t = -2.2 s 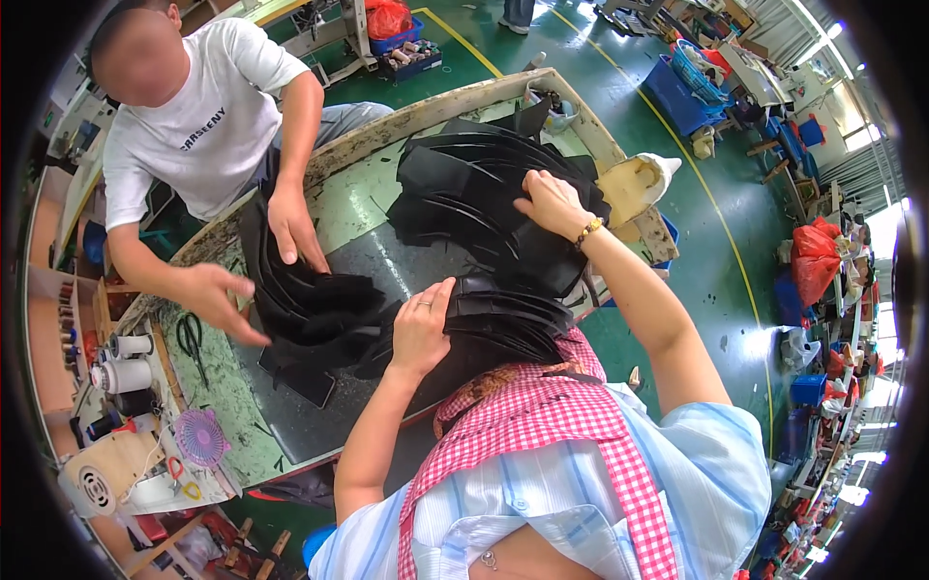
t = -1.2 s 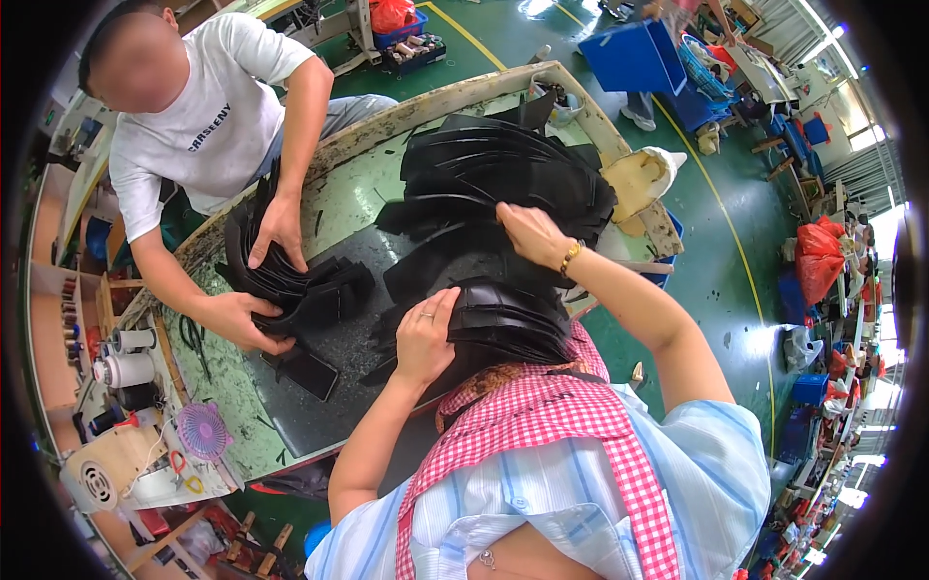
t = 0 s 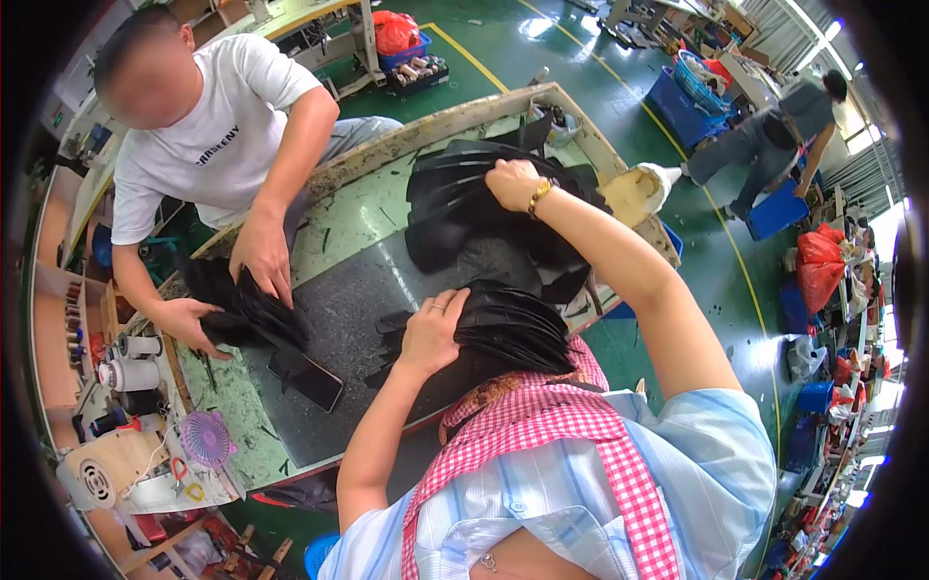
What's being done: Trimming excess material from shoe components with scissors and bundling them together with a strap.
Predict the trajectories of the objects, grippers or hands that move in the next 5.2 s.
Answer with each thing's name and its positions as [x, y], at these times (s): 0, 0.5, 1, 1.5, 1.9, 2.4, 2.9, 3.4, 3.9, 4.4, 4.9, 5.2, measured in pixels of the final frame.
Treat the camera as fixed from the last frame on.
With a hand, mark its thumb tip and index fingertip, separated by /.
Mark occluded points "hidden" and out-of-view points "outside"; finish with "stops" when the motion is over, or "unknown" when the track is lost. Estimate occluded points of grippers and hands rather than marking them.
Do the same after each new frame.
stack of black shoe components: [493, 333] [497, 312] [509, 309] [502, 309] [507, 307] [499, 316] [432, 312] [409, 328] [426, 323] [411, 321] [405, 308] [400, 320]
small bunch of black shoe components: [464, 217] [485, 243] hidden hidden hidden hidden hidden hidden hidden hidden hidden hidden
small bunch of black shoe components: hidden hidden hidden [483, 175] [478, 192] [474, 275] hidden hidden hidden hidden hidden hidden
left hand: [456, 335]/[467, 288] [481, 310]/[489, 262] [478, 321]/[492, 274] [470, 316]/[474, 268] [471, 324]/[477, 283] [462, 334]/[471, 310] [423, 320]/[399, 298] [360, 355]/[364, 336] [367, 351]/[362, 338] [375, 348]/[348, 337] [389, 339]/[339, 329] [387, 352]/[336, 326]
right hand: [502, 195]/[499, 190] [521, 222]/[515, 207] [514, 228]/[507, 201] [525, 263]/[514, 247] [525, 190]/[529, 173] [509, 262]/[502, 267] [462, 359]/[469, 264] [466, 372]/[439, 295] [433, 302]/[442, 277] [432, 316]/[451, 286] [423, 331]/[457, 272] [425, 343]/[457, 260]

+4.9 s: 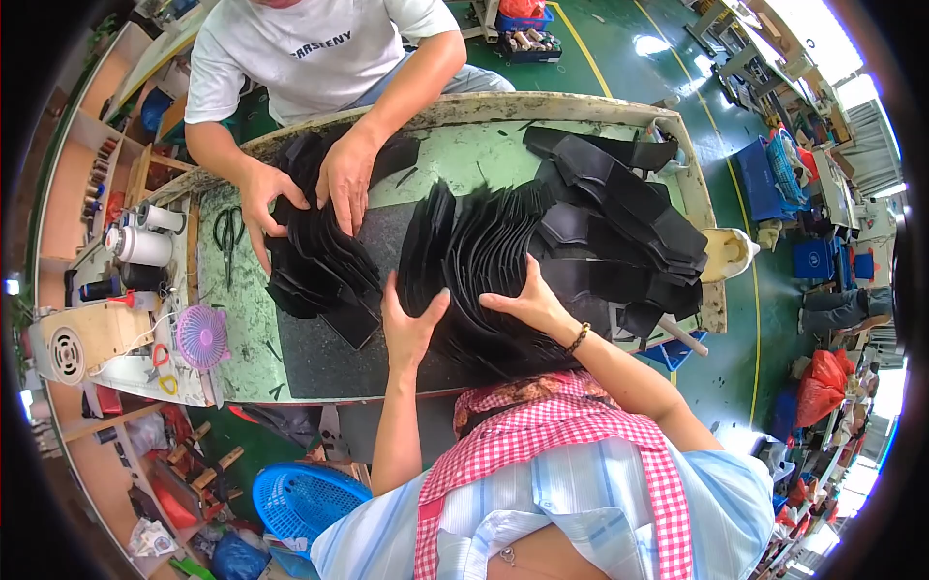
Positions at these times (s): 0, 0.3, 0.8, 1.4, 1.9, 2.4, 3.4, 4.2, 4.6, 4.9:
stack of black shoe components: [472, 273] [465, 283] [476, 271] [479, 276] [472, 276] [468, 274] [478, 279] [487, 288] [497, 266] [469, 310]
left hand: [448, 299]/[394, 270] [441, 312]/[393, 266] [443, 288]/[408, 261] [436, 297]/[402, 265] [435, 300]/[393, 263] [424, 307]/[387, 264] [425, 291]/[395, 270] [436, 287]/[398, 276] [380, 318]/[365, 302] [288, 430]/[281, 430]
right hand: [484, 302]/[531, 255] [482, 316]/[542, 244] [475, 326]/[515, 245] [493, 308]/[534, 241] [473, 330]/[514, 249] [480, 328]/[509, 257] [507, 291]/[538, 260] [501, 294]/[501, 270] [543, 259]/[545, 236] [444, 345]/[421, 336]

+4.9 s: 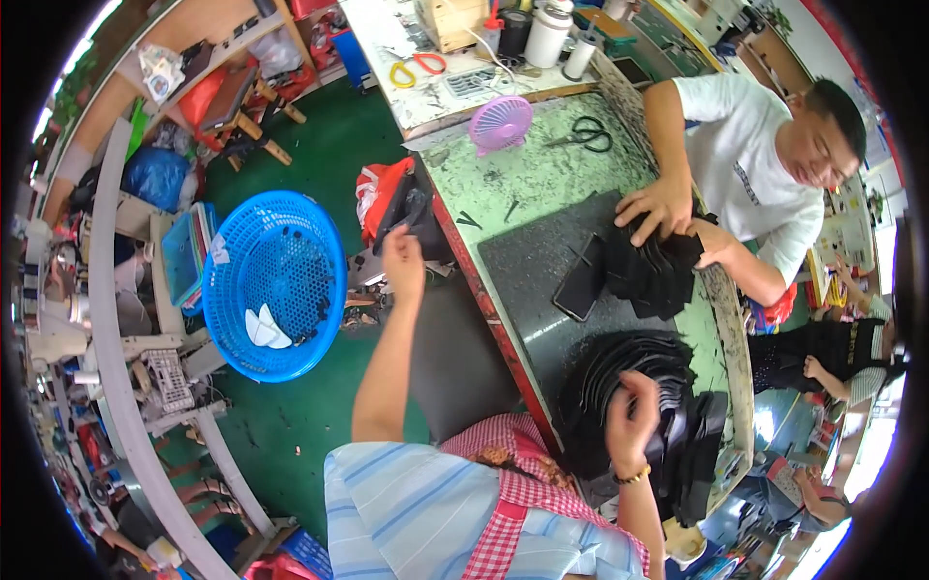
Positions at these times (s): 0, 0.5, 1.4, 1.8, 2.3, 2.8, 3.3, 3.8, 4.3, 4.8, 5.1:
stack of black shoe components: [617, 391] [617, 391] [617, 391] [617, 391] [617, 391] [617, 391] [614, 367] [610, 378] stops
white fabric strap: [367, 188] [368, 189] [257, 142] [386, 453] [700, 542] [702, 528] [627, 452] [627, 419] [673, 449] [682, 403] [652, 400]
pile of loose black shoe components: [694, 457] [694, 457] [694, 457] [694, 457] [694, 457] [694, 457] [694, 457] [694, 457] [692, 474] [716, 456] [716, 456]
left hand: [412, 240]/[407, 230] [365, 200]/[361, 198] [242, 156]/[269, 165] unknown
right hand: [619, 393]/[626, 374] [468, 272]/[478, 235] [472, 276]/[474, 239] [385, 403]/[367, 329] [703, 579]/outside [709, 520]/[694, 497] [641, 438]/[633, 438] [602, 437]/[602, 433] [645, 463]/[681, 457] [659, 418]/[661, 426] [619, 408]/[610, 411]

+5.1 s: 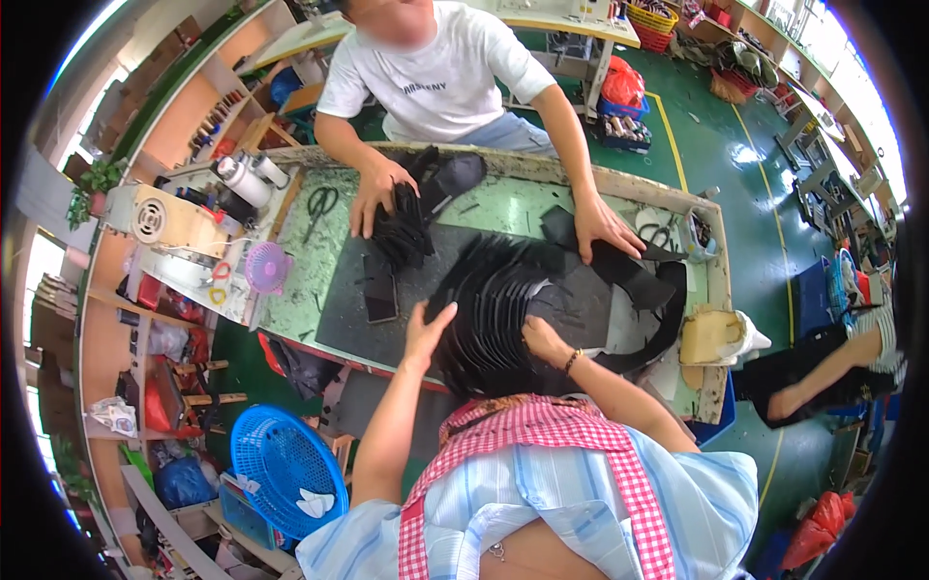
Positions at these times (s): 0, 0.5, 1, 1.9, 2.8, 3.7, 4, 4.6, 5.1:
stack of black shoe components: [491, 316] [489, 314] [488, 308] [491, 309] [490, 312] [514, 322] [536, 334] [563, 313] [575, 317]
white fabric strap: [534, 290] hidden hidden [541, 381] [558, 337] [535, 317] [515, 316] [539, 285] [541, 289]
left hand: [448, 305]/[438, 300] [446, 301]/[474, 311] [446, 300]/[479, 315] [449, 304]/[477, 319] [409, 321]/[408, 313] [477, 308]/[454, 306] [515, 332]/[453, 292] [543, 331]/[499, 266] [568, 330]/[512, 274]
right hand: [522, 323]/[523, 331] [498, 336]/[486, 346] [502, 339]/[489, 336] [502, 343]/[495, 348] [583, 353]/[572, 338] [518, 311]/[519, 305] [480, 303]/[481, 305] [514, 227]/[516, 229] [506, 239]/[514, 246]

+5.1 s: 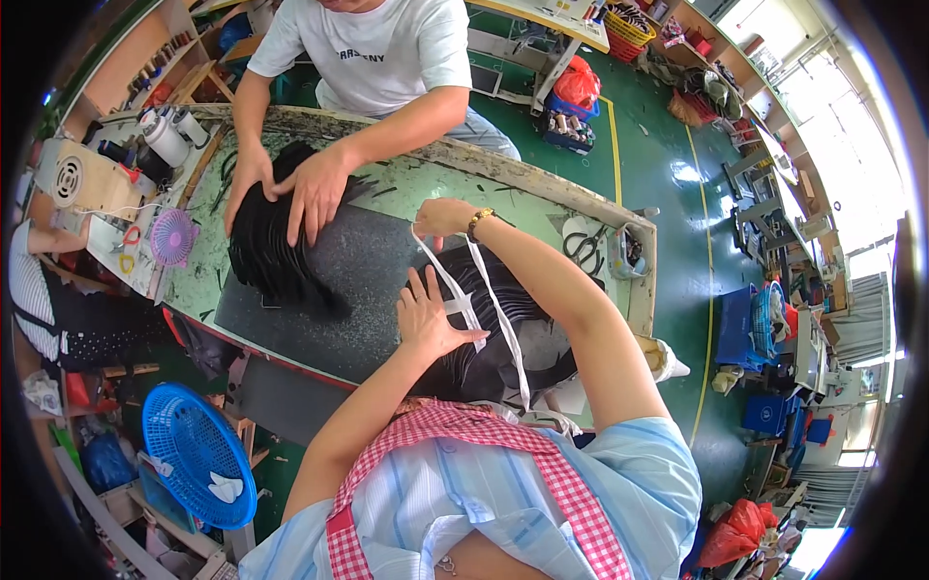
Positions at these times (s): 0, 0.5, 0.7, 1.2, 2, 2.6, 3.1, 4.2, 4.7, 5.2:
stack of black shoe components: [486, 319] [472, 306] [476, 316] [476, 320] [466, 297] [468, 298] [454, 298] stops
white fabric strap: [453, 287] [496, 275] [477, 267] [455, 282] [406, 284] [427, 287] [443, 290] [455, 285] [468, 271] [464, 258]
left hand: [477, 334]/[424, 267] [445, 323]/[419, 263] [435, 332]/[426, 270] [426, 328]/[418, 272] [394, 317]/[391, 269] [425, 302]/[408, 257] [383, 225]/[392, 239] [415, 222]/[410, 237] [420, 234]/[405, 235] [402, 248]/[387, 247]
right hand: [423, 228]/[432, 236] [543, 233]/[548, 235] [510, 218]/[514, 221] [508, 275]/[510, 272] [484, 285]/[474, 288] [516, 365]/[508, 359] [525, 338]/[515, 339] [473, 324]/[482, 325] [483, 300]/[499, 276] [416, 281]/[427, 237]

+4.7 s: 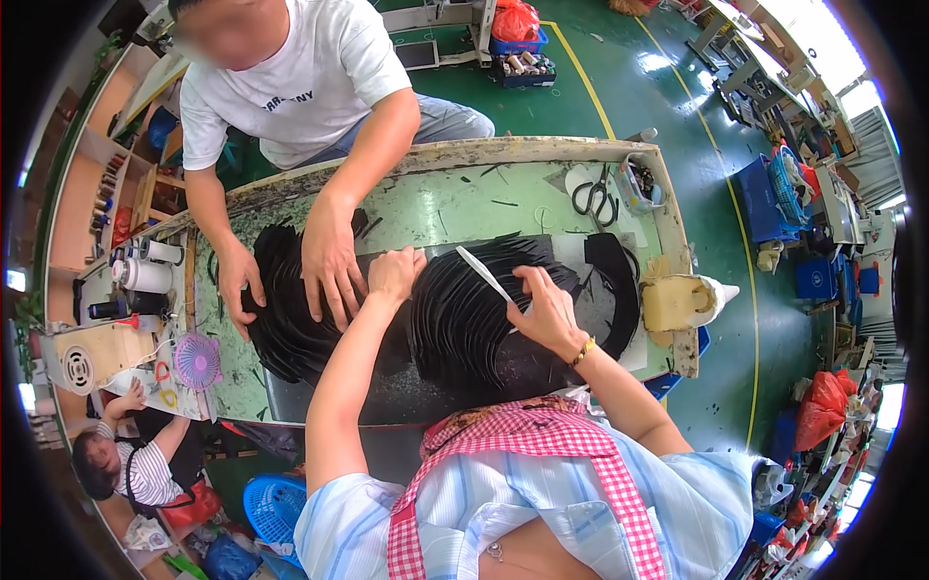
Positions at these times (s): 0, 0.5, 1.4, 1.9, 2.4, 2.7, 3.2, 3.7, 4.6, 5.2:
stack of black shoe components: [479, 312] [475, 315] [487, 317] [499, 311] [500, 304] [495, 315] stops
white fabric strap: [485, 275] [476, 263] [492, 288] [511, 327] [509, 302] [512, 333] [494, 320] [499, 320] [492, 288] [500, 304]
left hand: [422, 255]/[408, 261] [411, 276]/[396, 281] [492, 338]/[421, 289] [500, 337]/[428, 286] [494, 333]/[436, 276] [420, 301]/[426, 310] [435, 280]/[434, 291] [452, 308]/[455, 311] [474, 276]/[463, 293] [486, 281]/[456, 324]
right hand: [512, 303]/[519, 272] [439, 313]/[429, 265] [532, 325]/[538, 306] [549, 407]/[552, 410] [517, 400]/[520, 398] [459, 338]/[467, 340] [449, 289]/[451, 292] [447, 293]/[444, 297] [490, 328]/[480, 310] [464, 340]/[465, 311]

